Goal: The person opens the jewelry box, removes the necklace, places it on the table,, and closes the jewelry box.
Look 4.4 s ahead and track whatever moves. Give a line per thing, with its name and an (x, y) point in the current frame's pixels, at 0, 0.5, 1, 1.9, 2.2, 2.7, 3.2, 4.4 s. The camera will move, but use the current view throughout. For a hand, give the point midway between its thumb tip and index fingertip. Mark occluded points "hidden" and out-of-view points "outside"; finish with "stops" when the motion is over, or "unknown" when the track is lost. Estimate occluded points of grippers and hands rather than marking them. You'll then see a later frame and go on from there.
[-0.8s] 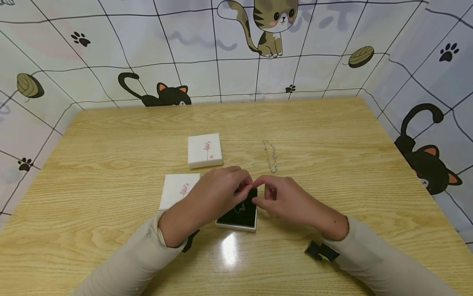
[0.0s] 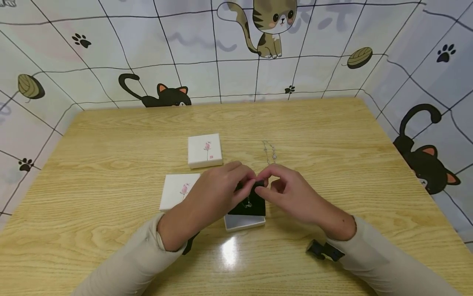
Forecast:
thin necklace with pendant: (248, 200) (247, 199) (245, 199) hidden hidden hidden hidden (255, 165)
left hand: (256, 182) (258, 181) (262, 182) (267, 189) stops
right hand: (258, 188) (257, 182) (258, 184) (259, 190) (256, 187) (255, 185) (256, 190) (265, 160)

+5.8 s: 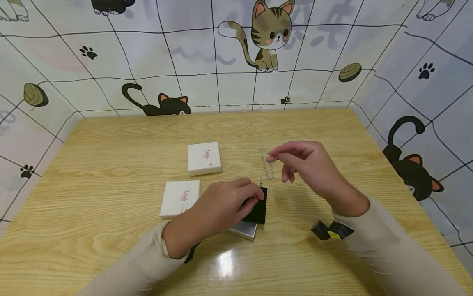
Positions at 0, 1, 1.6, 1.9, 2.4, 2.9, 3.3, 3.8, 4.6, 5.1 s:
thin necklace with pendant: (262, 173) (266, 172) (280, 169) (277, 178) (290, 180) (299, 178) (300, 178) (299, 176) (291, 169) (287, 165)
right hand: (277, 155) (284, 153) (288, 155) (284, 163) (299, 165) (309, 161) (310, 158) (308, 161) (293, 143) (283, 142)

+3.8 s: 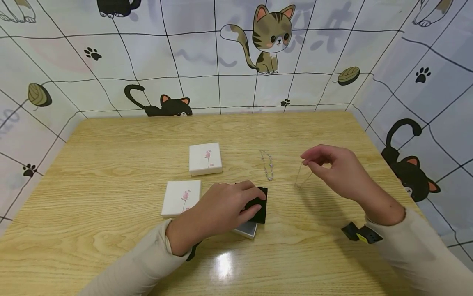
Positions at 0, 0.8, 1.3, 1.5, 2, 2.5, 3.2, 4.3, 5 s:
black foam insert: (250, 205) (250, 205) (249, 204) (249, 205) (249, 204) (249, 205) (250, 205) (244, 208) (244, 213)
thin necklace with pendant: (299, 174) (291, 168) (287, 165) stops
left hand: (265, 204) (265, 201) (264, 200) (263, 199) (262, 202) (261, 202) (259, 207) (250, 213) (250, 216)
right hand: (308, 161) (293, 144) (284, 143) (282, 143) (282, 144) (281, 143) (277, 180) (271, 189) (270, 192)

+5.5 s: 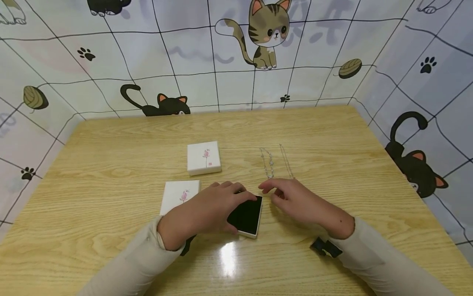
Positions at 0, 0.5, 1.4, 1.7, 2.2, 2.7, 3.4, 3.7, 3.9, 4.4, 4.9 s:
white jewelry box base: (242, 215) (245, 212) (249, 214) (249, 214) (248, 213) (248, 213) (248, 213) stops
left hand: (250, 217) (253, 216) (251, 211) (252, 211) (250, 213) (248, 213) (248, 208) (228, 201) (211, 204) (195, 203) (193, 200)
right hand: (269, 192) (262, 198) (262, 202) (264, 203) (263, 208) (263, 208) (262, 208) (261, 203) (260, 205) (263, 208) (264, 209)

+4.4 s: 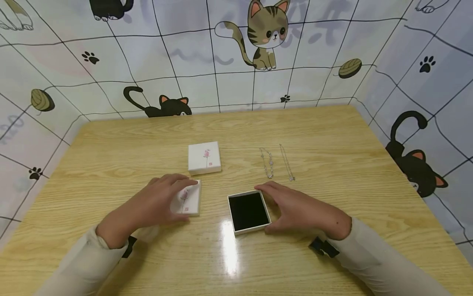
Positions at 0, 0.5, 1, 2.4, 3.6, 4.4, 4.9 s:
white box lid with pink flower: (183, 198) (184, 198) (206, 200) (248, 205) (239, 207) (244, 211) (244, 210)
left hand: (195, 202) (194, 199) (213, 200) (259, 208) (257, 211) stops

